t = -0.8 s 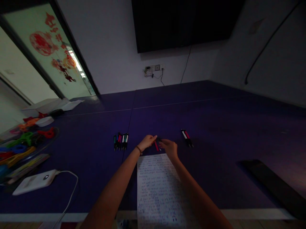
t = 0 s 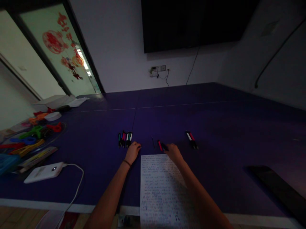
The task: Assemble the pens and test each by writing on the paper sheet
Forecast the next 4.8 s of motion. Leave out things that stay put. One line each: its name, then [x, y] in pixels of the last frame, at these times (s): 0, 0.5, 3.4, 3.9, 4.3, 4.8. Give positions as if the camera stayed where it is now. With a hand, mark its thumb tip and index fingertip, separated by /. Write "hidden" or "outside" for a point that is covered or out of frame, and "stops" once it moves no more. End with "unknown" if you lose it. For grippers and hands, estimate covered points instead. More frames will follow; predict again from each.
left hand: [140, 148]/[142, 147] [149, 148]/[152, 148] [150, 145]/[152, 141] [148, 143]/[152, 141] [151, 146]/[154, 141] [149, 145]/[150, 144]
right hand: [165, 152]/[164, 149] [161, 149]/[161, 147] [172, 154]/[170, 147] [154, 149]/[155, 142] [156, 148]/[156, 142] [157, 148]/[156, 141]

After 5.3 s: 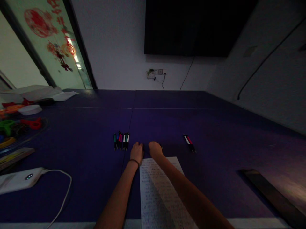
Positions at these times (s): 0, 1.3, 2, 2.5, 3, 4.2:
pink pen barrel: [158, 148] [158, 148] [158, 148] [158, 148] [158, 148] [144, 145]
thin pen refill: hidden [144, 144] [156, 148] [157, 150] [168, 143] hidden
left hand: [141, 151]/[143, 149] [144, 143]/[145, 145] [152, 147]/[150, 148] [156, 151]/[155, 151] [157, 148]/[155, 148] [143, 146]/[143, 145]
right hand: [152, 146]/[149, 149] [159, 147]/[158, 146] [162, 152]/[161, 150] [160, 153]/[159, 152] [172, 148]/[171, 148] [160, 151]/[157, 151]

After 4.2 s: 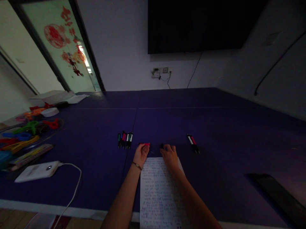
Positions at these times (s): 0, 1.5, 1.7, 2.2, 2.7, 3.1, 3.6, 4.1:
thin pen refill: hidden [161, 151] hidden hidden hidden hidden [159, 149] [166, 148]
right hand: [162, 151]/[159, 151] [163, 151]/[161, 151] [165, 157]/[163, 156] [168, 154]/[167, 157] [164, 150]/[162, 153] [163, 151]/[161, 153] [162, 151]/[159, 153] [168, 146]/[165, 147]

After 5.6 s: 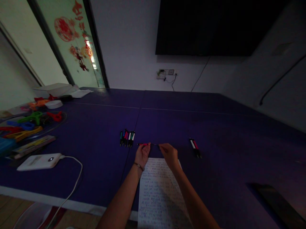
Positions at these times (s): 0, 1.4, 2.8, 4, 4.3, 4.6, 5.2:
black pen grip section: hidden [165, 149] [157, 146] [157, 145] [157, 146] [155, 147] [151, 145]
right hand: [161, 147]/[158, 147] [166, 151]/[165, 151] [159, 148]/[155, 149] [163, 148]/[159, 146] [162, 149]/[158, 146] [158, 150]/[155, 147] [166, 147]/[163, 144]

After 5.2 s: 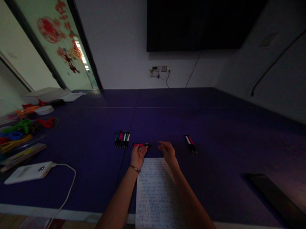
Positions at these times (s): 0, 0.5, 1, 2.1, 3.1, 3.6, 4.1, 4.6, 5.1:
pink pen barrel: [139, 145] [141, 145] [142, 144] [144, 145] [144, 145] [146, 146] [158, 151] [157, 153] [158, 154]
black pen grip section: [146, 145] [148, 146] [152, 147] [152, 147] [150, 148] [152, 152] [162, 160] [159, 163] [159, 163]
left hand: [140, 145]/[141, 145] [142, 145]/[142, 146] [142, 145]/[144, 144] [143, 145]/[146, 145] [144, 144]/[148, 146] [146, 144]/[149, 148] [158, 150]/[157, 142] stops
right hand: [161, 145]/[158, 143] [156, 147]/[156, 147] [157, 146]/[155, 154] [155, 147]/[156, 152] [152, 150]/[154, 156] [153, 153]/[155, 161] [166, 151]/[157, 152] [170, 151]/[155, 154] [170, 151]/[157, 155]

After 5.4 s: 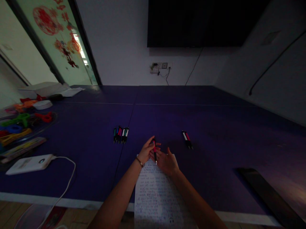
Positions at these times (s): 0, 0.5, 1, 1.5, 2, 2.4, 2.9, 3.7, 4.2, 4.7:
pink pen barrel: [155, 149] [167, 144] [191, 162] [177, 164] [176, 164] [180, 161] [177, 165] stops
black pen grip section: [155, 158] [162, 153] [177, 161] hidden hidden hidden hidden hidden hidden hidden
left hand: [155, 144]/[154, 137] [152, 143]/[151, 136] [160, 202]/[163, 191] stops
right hand: [166, 146]/[153, 149] [162, 151]/[163, 149] [176, 155]/[175, 161] [164, 163]/[167, 170] [165, 164]/[167, 170] [167, 159]/[170, 168] [165, 163]/[169, 170] stops

